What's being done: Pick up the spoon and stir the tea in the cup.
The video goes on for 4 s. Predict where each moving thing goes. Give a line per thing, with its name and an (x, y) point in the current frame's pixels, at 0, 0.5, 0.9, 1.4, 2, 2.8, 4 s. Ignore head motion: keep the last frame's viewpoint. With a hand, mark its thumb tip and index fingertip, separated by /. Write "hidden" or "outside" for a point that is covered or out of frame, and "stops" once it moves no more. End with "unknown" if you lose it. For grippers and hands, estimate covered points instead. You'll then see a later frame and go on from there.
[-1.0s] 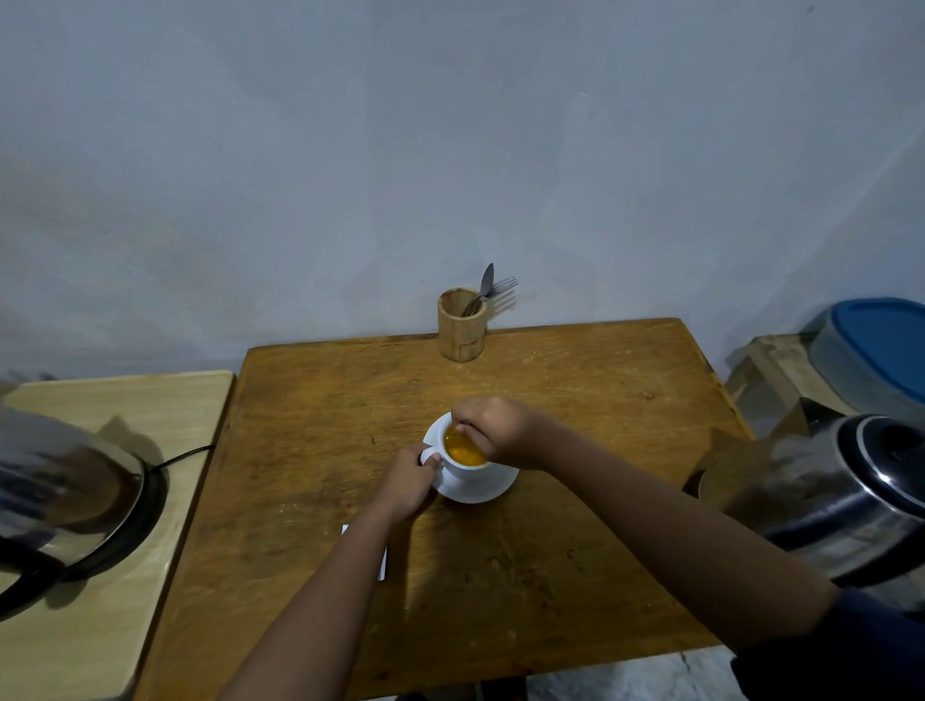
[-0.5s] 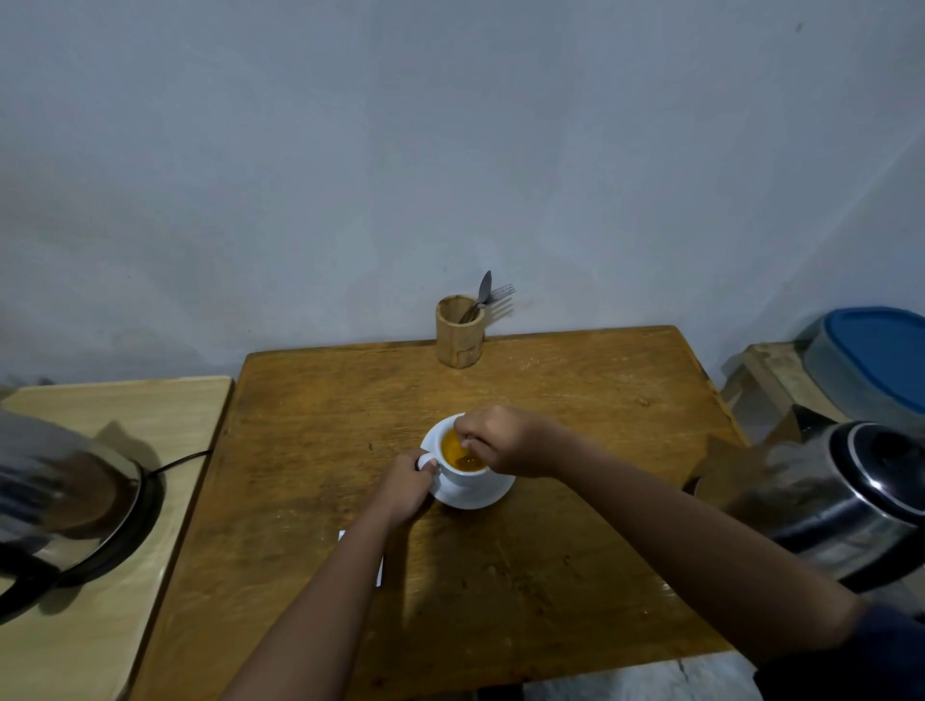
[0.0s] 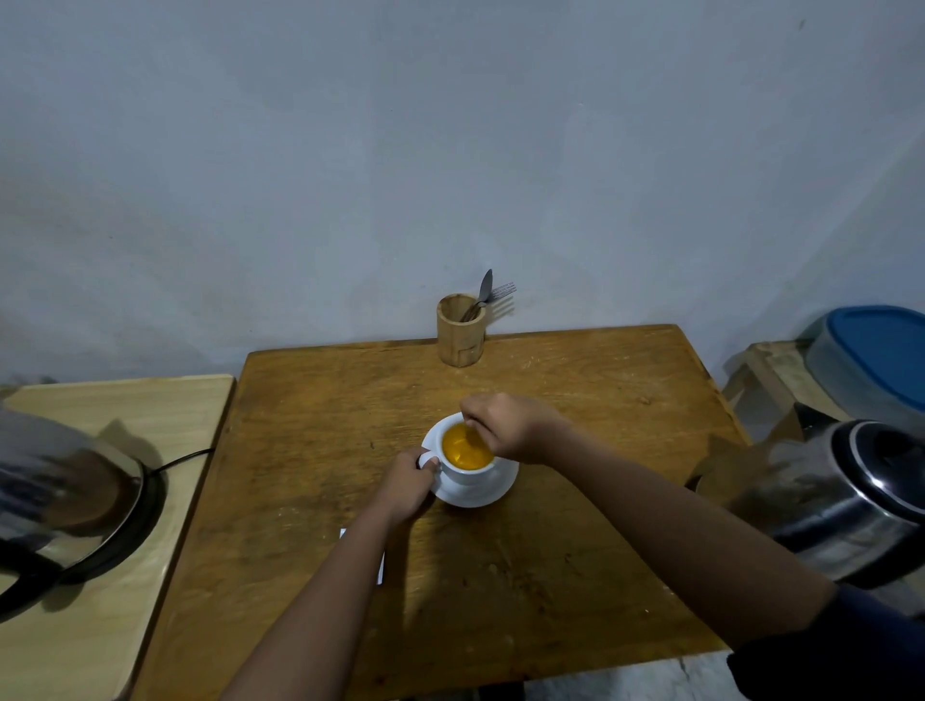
metal spoon: (470, 432) (461, 436) (474, 442) (468, 432) (462, 432) (480, 411) (543, 445)
right hand: (470, 420)/(471, 425) (457, 424)/(460, 431) (472, 426)/(475, 432) (463, 415)/(466, 421) (460, 418)/(464, 425) (490, 394)/(489, 397) (553, 494)/(557, 481)

